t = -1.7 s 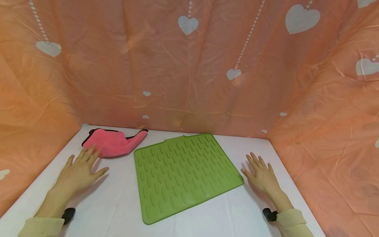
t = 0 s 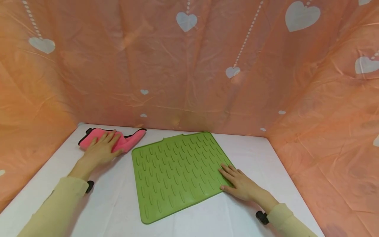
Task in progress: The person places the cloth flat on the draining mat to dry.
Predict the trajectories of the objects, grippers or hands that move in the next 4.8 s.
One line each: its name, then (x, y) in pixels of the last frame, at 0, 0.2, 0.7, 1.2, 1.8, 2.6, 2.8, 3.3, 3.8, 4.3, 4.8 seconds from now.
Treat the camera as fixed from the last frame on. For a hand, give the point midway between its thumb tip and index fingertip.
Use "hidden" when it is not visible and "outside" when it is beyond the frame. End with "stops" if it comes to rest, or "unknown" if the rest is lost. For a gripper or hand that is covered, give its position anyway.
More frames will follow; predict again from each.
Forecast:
pink cloth with black trim: (111, 141) (112, 141) (112, 140) (113, 141) (115, 140) (145, 130) (158, 133) (184, 145) (188, 164) (187, 171) (186, 171)
left hand: (120, 142) (121, 141) (121, 140) (121, 142) (117, 136) (141, 126) (154, 128) (182, 141) (191, 163) (190, 177) (185, 169)

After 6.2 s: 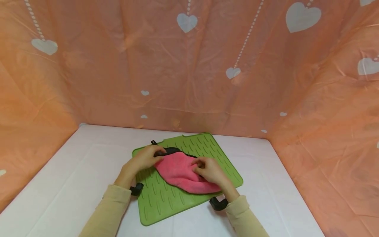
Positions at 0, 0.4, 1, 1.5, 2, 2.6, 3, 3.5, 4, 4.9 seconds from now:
pink cloth with black trim: (184, 171) (184, 164) (185, 170) (184, 170) (184, 170) (184, 163) (185, 158) stops
left hand: (163, 155) (162, 148) (158, 152) (145, 150) (136, 162) (139, 146) (141, 144) (140, 142) (146, 153) (144, 150)
right hand: (190, 168) (196, 154) (200, 162) (204, 158) (201, 153) (203, 146) (204, 137) (201, 142) stops

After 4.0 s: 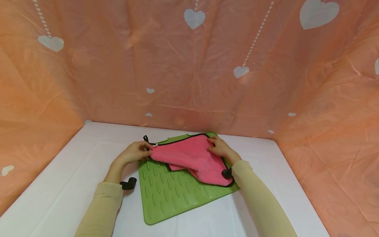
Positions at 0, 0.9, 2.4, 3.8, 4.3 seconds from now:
left hand: (150, 152) (149, 149) (173, 155) (174, 153) (172, 171)
right hand: (205, 143) (207, 143) (196, 170) (207, 166) (217, 178)

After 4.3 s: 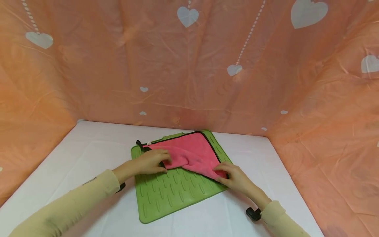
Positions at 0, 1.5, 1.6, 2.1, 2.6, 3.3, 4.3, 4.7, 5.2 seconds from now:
pink cloth with black trim: (186, 154) (185, 152) (185, 151) (185, 151) (185, 152) (185, 152) (184, 159) (184, 165) (184, 168)
left hand: (167, 169) (161, 152) (161, 152) (161, 152) (165, 161) (165, 171) (161, 183) (160, 199) (159, 211)
right hand: (213, 175) (216, 157) (214, 156) (214, 156) (224, 158) (225, 161) (227, 169) (227, 178) (228, 183)

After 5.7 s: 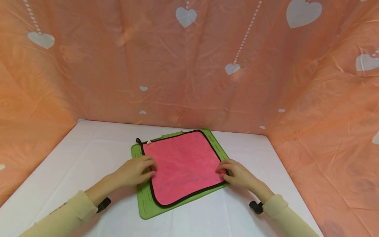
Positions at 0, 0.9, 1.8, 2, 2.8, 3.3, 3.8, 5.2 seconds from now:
left hand: (153, 174) (150, 160) (143, 152) (142, 149) (149, 153) (153, 169) (149, 170) (151, 174)
right hand: (217, 174) (203, 176) (203, 177) unknown

